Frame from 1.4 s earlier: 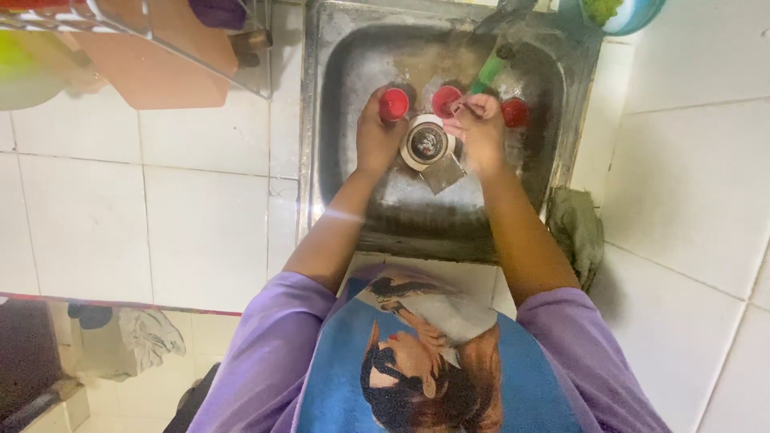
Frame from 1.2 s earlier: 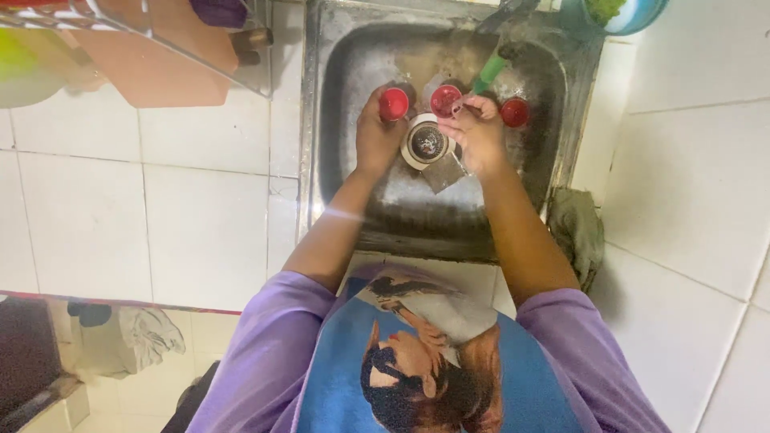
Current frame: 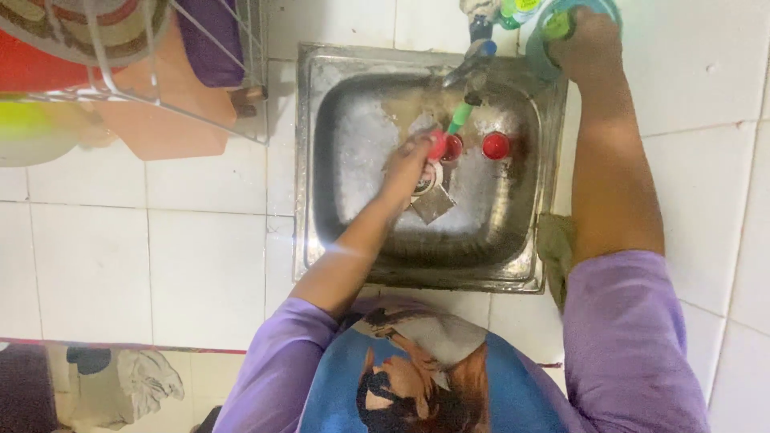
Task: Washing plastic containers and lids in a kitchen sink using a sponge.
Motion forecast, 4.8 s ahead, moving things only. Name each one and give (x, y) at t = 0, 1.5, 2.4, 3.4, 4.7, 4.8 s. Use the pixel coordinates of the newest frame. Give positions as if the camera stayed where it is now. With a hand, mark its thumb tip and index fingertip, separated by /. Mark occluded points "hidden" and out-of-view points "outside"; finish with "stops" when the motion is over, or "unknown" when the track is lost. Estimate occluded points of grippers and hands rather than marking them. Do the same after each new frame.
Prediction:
small red plastic cup: (436, 144) (410, 199) hidden hidden (433, 216) (437, 224)
green mesh sponge: (557, 25) (429, 195) (435, 224) (437, 225) (455, 213) (460, 214)
left hand: (429, 141)/(433, 137) (407, 169)/(419, 162) (440, 159)/(444, 157) (442, 200)/(435, 194) (426, 201)/(440, 198) (431, 205)/(447, 205)
right hand: (557, 37)/(570, 19) (434, 207)/(439, 182) (444, 231)/(446, 218) (447, 231)/(446, 226) (461, 226)/(456, 209) (466, 226)/(462, 209)

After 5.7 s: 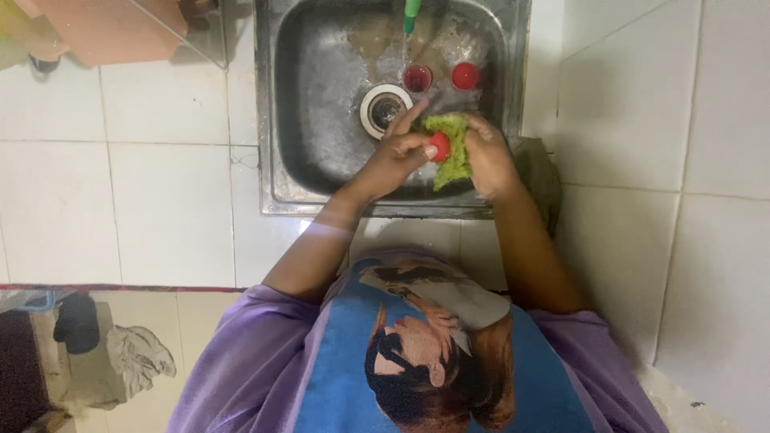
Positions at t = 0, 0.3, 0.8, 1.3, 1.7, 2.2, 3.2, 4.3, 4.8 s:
small red plastic cup: (438, 147) (437, 134) (336, 118) stops
small red plastic cup: (416, 78) (416, 78) (416, 78) (418, 77) (404, 102) (399, 62) (405, 63) (416, 50) (430, 53)
green mesh sponge: (451, 149) (450, 154) (450, 151) (467, 155) (462, 156) (465, 154) (460, 147) (417, 134) (421, 141)
left hand: (434, 152)/(440, 151) (436, 162)/(441, 149) (334, 132)/(327, 120) (406, 101)/(405, 96) (401, 90)/(403, 101) (405, 91)/(385, 47) (422, 92)/(401, 49) (407, 72)/(416, 61) (406, 75)/(417, 64)
right hand: (462, 132)/(448, 116) (456, 130)/(436, 128) (462, 138)/(448, 131) (483, 145)/(470, 137) (478, 147)/(466, 135) (480, 145)/(468, 138) (479, 137)/(463, 131) (413, 125)/(404, 100) (416, 134)/(417, 88)

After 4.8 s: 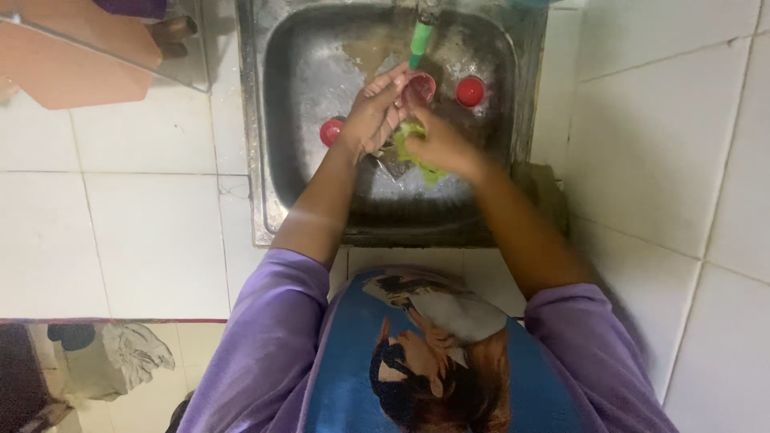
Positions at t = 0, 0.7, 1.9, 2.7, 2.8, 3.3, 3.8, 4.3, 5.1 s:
small red plastic cup: (419, 89) (392, 112) hidden hidden (413, 152) (410, 165) (414, 157) (394, 155) (409, 156)
green mesh sponge: (415, 149) (450, 154) (417, 173) (417, 176) (424, 171) (430, 176) (435, 169) (437, 155) (448, 143)
left hand: (398, 79)/(409, 66) (406, 105)/(396, 87) (410, 121)/(409, 125) (417, 126)/(415, 128) (402, 125)/(415, 120) (404, 133)/(415, 116) (419, 131)/(432, 123) (383, 104)/(410, 112) (410, 117)/(416, 103)
right hand: (409, 143)/(410, 93) (458, 157)/(455, 133) (424, 162)/(417, 150) (422, 160)/(414, 148) (430, 150)/(425, 139) (436, 148)/(429, 143) (448, 148)/(447, 141) (446, 159)/(445, 146) (453, 150)/(463, 116)

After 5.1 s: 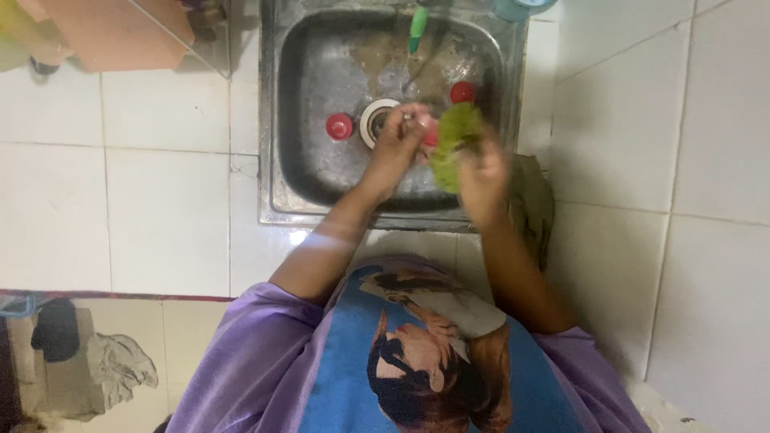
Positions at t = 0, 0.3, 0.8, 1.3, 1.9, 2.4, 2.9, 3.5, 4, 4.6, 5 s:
small red plastic cup: (428, 132) (454, 145) (438, 132) (371, 94) (366, 93) stops
small red plastic cup: (463, 93) (463, 93) (463, 93) (463, 93) (438, 95) (407, 92) (412, 129) hidden hidden hidden (419, 122)
green mesh sponge: (455, 144) (466, 131) (469, 137) (434, 154) (436, 138) (430, 145) (417, 139) (431, 173) (442, 170) (452, 162) (498, 121)
left hand: (420, 121)/(426, 111) (447, 152)/(453, 162) (439, 167)/(455, 146) (374, 123)/(375, 119) (368, 112)/(353, 101) (416, 97)/(412, 87) (411, 106)/(411, 144) (429, 119)/(432, 148) (438, 125)/(435, 134) (439, 127)/(449, 123) (408, 112)/(436, 121)
right hand: (459, 151)/(469, 120) (481, 123)/(473, 104) (485, 117)/(475, 110) (434, 139)/(443, 116) (431, 134)/(436, 113) (435, 127)/(434, 116) (420, 151)/(417, 137) (433, 163)/(428, 148) (446, 147)/(438, 143) (467, 139)/(455, 134) (522, 114)/(515, 79)

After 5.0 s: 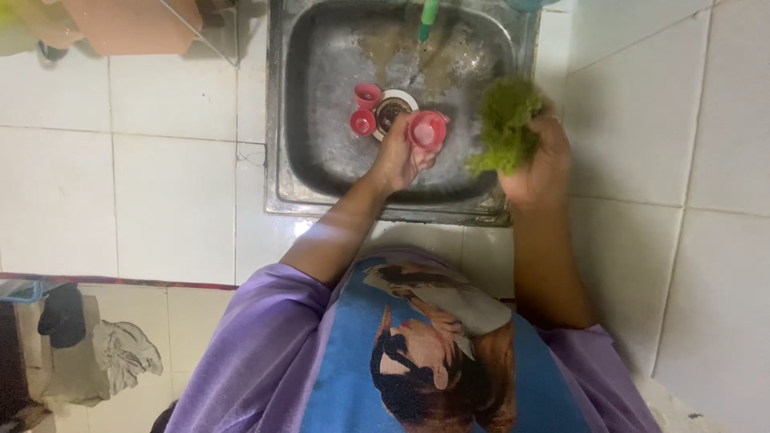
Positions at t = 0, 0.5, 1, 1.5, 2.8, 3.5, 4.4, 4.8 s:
small red plastic cup: (426, 130) (422, 134) (450, 141) hidden (450, 133) (416, 105) stops
green mesh sponge: (508, 126) (435, 129) (461, 163) (463, 124) (470, 92) outside stops
grey and blue tap handle: hidden hidden hidden hidden outside (427, 7) (433, 8) (447, 2)
left hand: (414, 113)/(443, 122) (419, 102)/(430, 131) (448, 132)/(453, 128) (449, 140)/(447, 130) (437, 142)/(447, 137) (418, 101)/(420, 109) (428, 117)/(422, 99) (428, 119)/(410, 78)
right hand: (533, 119)/(526, 82) (447, 155)/(436, 131) (469, 154)/(457, 142) (463, 135)/(464, 112) (487, 70)/(479, 66) (467, 0)/outside (420, 25)/outside (479, 25)/outside

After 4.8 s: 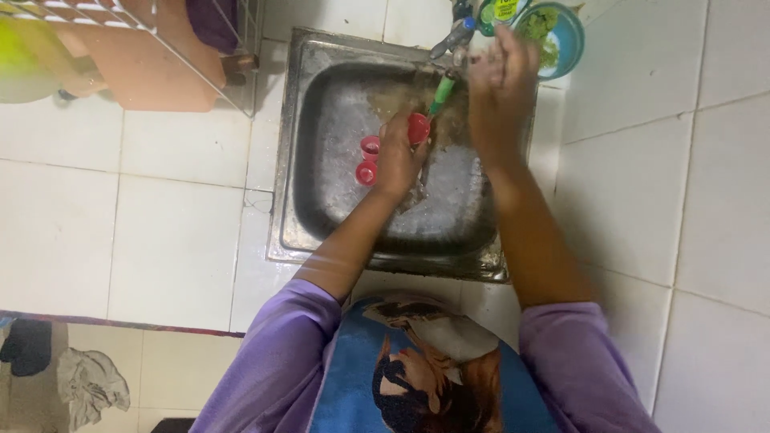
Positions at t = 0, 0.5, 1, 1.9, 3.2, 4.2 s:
small red plastic cup: (371, 147) (371, 147) (371, 147) (371, 147) hidden (423, 129)
small red plastic cup: (416, 127) (413, 132) (413, 135) (420, 129) (422, 121) (470, 159)
left hand: (428, 143)/(413, 105) (417, 152)/(399, 109) (402, 138)/(407, 140) (408, 120)/(422, 137) (392, 136)/(378, 108) (432, 145)/(417, 113)
right hand: (481, 63)/(493, 32) (419, 122)/(410, 117) (418, 125)/(411, 113) (410, 137)/(419, 126) (410, 136)/(415, 125) (486, 147)/(461, 145)

